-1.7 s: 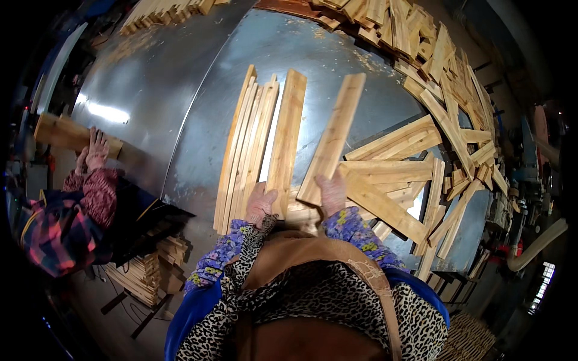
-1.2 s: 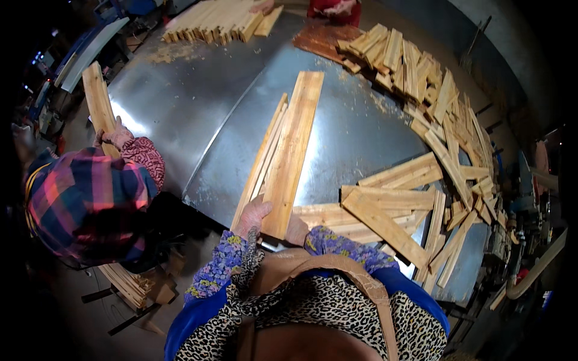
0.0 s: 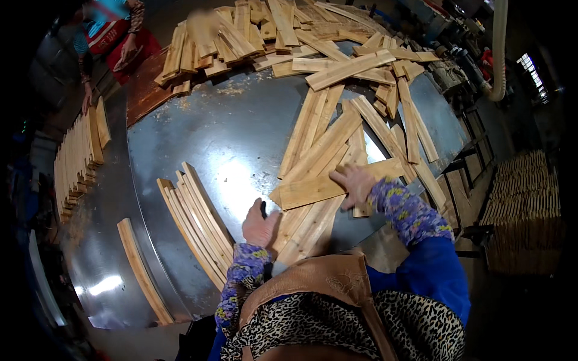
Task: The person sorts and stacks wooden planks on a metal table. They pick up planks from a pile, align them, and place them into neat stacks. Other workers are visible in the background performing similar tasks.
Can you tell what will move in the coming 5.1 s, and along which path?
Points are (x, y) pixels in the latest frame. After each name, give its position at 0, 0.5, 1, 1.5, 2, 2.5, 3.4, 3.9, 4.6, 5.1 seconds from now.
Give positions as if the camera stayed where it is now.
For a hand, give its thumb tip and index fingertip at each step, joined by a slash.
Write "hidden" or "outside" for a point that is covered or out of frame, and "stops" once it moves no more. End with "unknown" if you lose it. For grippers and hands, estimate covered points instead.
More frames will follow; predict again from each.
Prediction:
wide golden wooden plank: (336, 184) (338, 160) (301, 125) (259, 208) (217, 233) (217, 233) (217, 233) (217, 233) hidden hidden
tan wooden plank: (321, 155) (321, 155) (317, 206) (219, 223) (212, 234) (212, 234) hidden hidden hidden hidden
wooden plank with dark knots: (300, 217) (300, 217) (300, 217) (300, 217) (340, 205) (282, 223) (242, 221) (231, 234) (197, 239) (187, 249)
orange-tan wooden plank: (300, 128) (300, 128) (300, 128) (300, 128) (300, 128) (263, 144) (243, 221) (225, 246) (227, 214) (238, 197)
pale streaked wooden plank: hidden hidden hidden hidden (356, 176) (356, 176) (328, 196) (234, 233) (242, 197) (253, 182)
left hand: (276, 210)/(257, 199) (306, 238)/(276, 218) (302, 259)/(289, 262) (242, 248)/(228, 248) (345, 241)/(330, 219) (313, 272)/(287, 264) (246, 240)/(256, 236) (241, 248)/(254, 242) (232, 254)/(237, 241) (195, 205)/(195, 202)
right hand: (342, 192)/(335, 167) (344, 168)/(320, 150) (320, 133)/(300, 111) (250, 192)/(250, 187) (290, 183)/(270, 166) (281, 137)/(273, 126) (315, 210)/(331, 183) (234, 248)/(241, 218) (250, 220)/(245, 205) (265, 211)/(261, 188)

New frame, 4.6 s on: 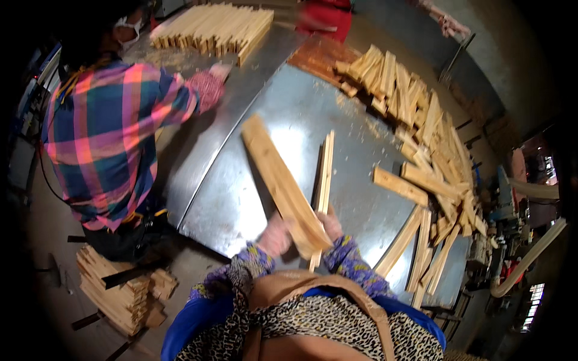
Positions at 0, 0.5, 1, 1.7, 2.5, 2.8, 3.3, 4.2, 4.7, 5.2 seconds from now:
wooden plank with dark knots: (283, 185) (254, 181) (220, 174) (220, 174) (220, 174) (220, 174) (220, 174) hidden hidden hidden
orange-tan wooden plank: (322, 194) (332, 191) (330, 190) (333, 174) (330, 176) (332, 175) (297, 177) (297, 184) (298, 172) (300, 172)
pale streaked wooden plank: (327, 194) (337, 193) (336, 193) (329, 178) (327, 179) (331, 177) (302, 179) (301, 186) (303, 174) (305, 174)
light wooden plank: (430, 181) (430, 181) (430, 181) (430, 181) (394, 152) (369, 166) (309, 190) (307, 192) (323, 165) (328, 172)
left hand: (292, 221)/(300, 216) (290, 163)/(291, 161) (311, 206)/(297, 196) (300, 222)/(296, 203) (297, 228)/(288, 207) (305, 224)/(296, 203) (288, 227)/(277, 208) (294, 226)/(276, 209) (289, 225)/(274, 206) (292, 222)/(276, 203)
right hand: (315, 213)/(315, 201) (325, 218)/(332, 202) (321, 208)/(318, 205) (351, 218)/(357, 205) (400, 174)/(401, 157) (353, 169)/(350, 171) (299, 197)/(301, 198) (293, 203)/(291, 205) (314, 174)/(307, 177) (318, 181)/(317, 179)

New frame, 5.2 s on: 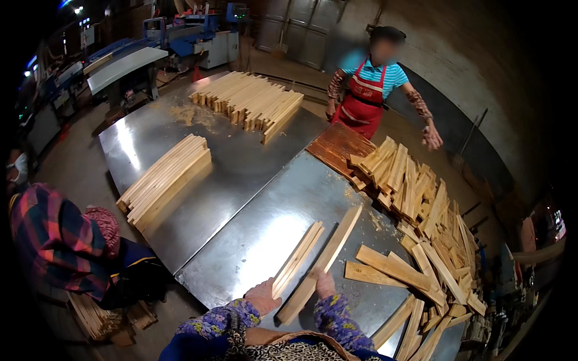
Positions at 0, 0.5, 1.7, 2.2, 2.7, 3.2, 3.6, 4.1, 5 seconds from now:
orange-tan wooden plank: (294, 259) (290, 260) (293, 260) (293, 262) (291, 263) (282, 256) (287, 261) (285, 257) (287, 263)
light wooden plank: (322, 263) (303, 264) (305, 265) (303, 266) (302, 267) (299, 262) (304, 262) (302, 261) (298, 271)
light brown wooden plank: (396, 269) (396, 269) (396, 269) (396, 269) (396, 269) (385, 271) (386, 277) (380, 263) (298, 273)
left hand: (280, 300)/(269, 281) (287, 307)/(274, 279) (283, 303)/(271, 277) (287, 303)/(277, 276) (281, 304)/(273, 282) (271, 305)/(259, 276) (272, 306)/(260, 281) (273, 304)/(259, 279) (279, 304)/(263, 275)
right hand: (313, 268)/(312, 266) (293, 278)/(288, 283) (286, 296)/(283, 302) (385, 224)/(385, 225) (301, 295)/(301, 288) (374, 267)/(377, 261) (433, 271)/(438, 264) (390, 279)/(395, 263) (283, 293)/(289, 290)

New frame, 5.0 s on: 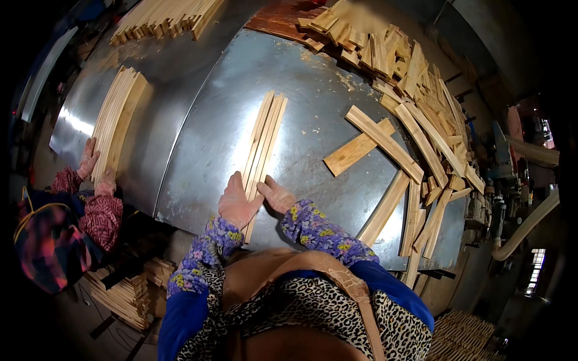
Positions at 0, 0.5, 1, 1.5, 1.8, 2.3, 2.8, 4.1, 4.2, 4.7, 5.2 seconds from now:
orange-tan wooden plank: (255, 149) (244, 152) (234, 158) (232, 162) (228, 162) (227, 161) (227, 158) (228, 16) stops
pale streaked wooden plank: (261, 152) (258, 149) (248, 157) (238, 167) (238, 167) (238, 167) (238, 167) (239, 144) (239, 138) (239, 113) (252, 135)
light wooden plank: (266, 154) (266, 149) (253, 156) (243, 168) (243, 168) (243, 168) (243, 168) (242, 143) (241, 136) (244, 110) (258, 135)
light brown wooden plank: (272, 156) (270, 152) (260, 156) (246, 173) (246, 173) (246, 173) (246, 173) (237, 140) (235, 131) (243, 99) (265, 131)
pale knotty wooden plank: (385, 142) (374, 135) (303, 154) (257, 170) (257, 170) (288, 162) (280, 166) (259, 145) (258, 138) (260, 114) (276, 139)
left hand: (261, 199)/(235, 172) (256, 209)/(231, 182) (229, 178)/(247, 174) (239, 195)/(242, 193) (227, 193)/(235, 192) (215, 191)/(224, 190) (208, 190)/(213, 186) (264, 186)/(246, 163) (260, 183)/(250, 164) (192, 31)/(190, 32) (194, 17)/(189, 20)
right hand: (262, 185)/(270, 178) (386, 158)/(389, 138) (303, 137)/(296, 147) (256, 169)/(263, 168) (259, 172)/(265, 170) (297, 162)/(292, 161) (290, 164)/(290, 163) (257, 160)/(276, 154) (253, 156)/(278, 145) (248, 161)/(268, 146) (274, 167)/(268, 172)

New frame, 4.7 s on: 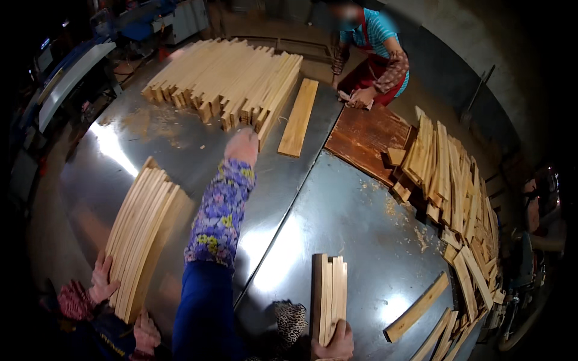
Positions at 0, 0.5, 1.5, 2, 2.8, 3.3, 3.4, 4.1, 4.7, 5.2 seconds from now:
pale streaked wooden plank: (320, 296) (319, 300) (318, 334) (317, 342) (330, 324) (336, 343) (328, 342) (338, 343) (343, 338) (356, 333)
light wooden plank: (329, 298) (327, 303) (328, 336) (324, 347) (337, 327) (343, 346) (336, 345) (343, 345) (349, 339) (361, 335)
light brown wooden plank: (337, 298) (336, 301) (334, 342) (334, 353) (344, 330) (349, 348) (342, 346) (348, 346) (353, 337) (358, 332)
pale knotty wooden plank: (343, 299) (345, 308) (348, 319) (328, 331) (334, 319) (342, 332) (336, 331) (346, 334) (352, 328) (356, 330)
golden plank with a dark knot: (417, 308) (417, 308) (417, 308) (417, 308) (406, 315) (347, 334) (341, 333) (350, 335) (355, 330) (361, 333)
smooth tan wooden plank: (432, 336) (432, 336) (432, 336) (432, 336) (432, 336) (432, 336) (432, 336) (341, 335) (359, 333) (374, 342)
blond wooden plank: hidden (252, 97) outside hidden hidden hidden hidden hidden hidden hidden
left hand: (254, 134)/(250, 132) (255, 106)/(247, 106) (192, 338)/(194, 336) outside/(303, 336) outside/(304, 335) outside/(313, 346) outside/(305, 344) (337, 360)/(316, 337) (326, 358)/(317, 337) outside/(334, 349)
right hand: (316, 333)/(338, 320) (339, 336)/(332, 339) (318, 327)/(340, 307) (307, 340)/(334, 311) (407, 329)/(399, 313) outside/(344, 352) (379, 360)/(391, 351) outside/(323, 349) outside/(357, 357) (438, 353)/(450, 349)

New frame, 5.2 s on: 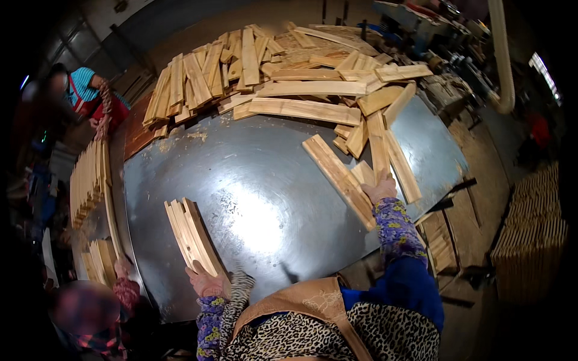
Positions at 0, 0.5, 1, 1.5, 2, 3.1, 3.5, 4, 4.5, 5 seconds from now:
pale streaked wooden plank: (182, 239) (179, 245) (188, 266) stops
light wooden plank: (187, 238) (185, 244) (195, 265) stops
light brown wooden plank: (192, 237) (190, 243) (199, 263) stops
pale knotty wooden plank: (197, 236) (195, 243) (202, 261) stops
golden plank with a dark knot: (201, 236) (199, 242) (206, 260) stops
smooth tan wooden plank: (206, 236) (205, 241) (209, 258) stops
honey-colored wooden plank: (379, 153) (368, 189) (290, 235) (220, 245) (220, 245) (221, 240) (221, 248) (206, 251) (195, 242) (180, 237)
brown-streaked wooden plank: (336, 183) (336, 183) (336, 183) (268, 220) (256, 225) (243, 227) (228, 241) (228, 233) (210, 229) (202, 217)
reddish-grained wooden plank: (345, 177) (345, 177) (345, 177) (299, 203) (263, 226) (241, 229) (226, 241) (212, 243) (199, 238) (184, 230)
cream-colored wooden plank: (370, 185) (370, 185) (370, 185) (370, 185) (372, 199) (178, 273) (149, 289) (140, 295) (129, 297) (117, 287)
left hand: (221, 274)/(191, 261) (219, 274)/(192, 269) (278, 256)/(276, 252) (275, 243)/(267, 242) (268, 245)/(270, 239) (259, 272)/(237, 265) (242, 272)/(237, 266) (248, 279)/(227, 263) (230, 299)/(205, 277) (234, 291)/(213, 268)
right hand: (364, 186)/(381, 169) (377, 227)/(370, 214) (294, 260)/(295, 250) (305, 246)/(311, 232) (395, 220)/(402, 197) (250, 237)/(249, 244) (233, 253)/(231, 242) (224, 249)/(223, 254) (224, 262)/(233, 240) (201, 247)/(200, 245)

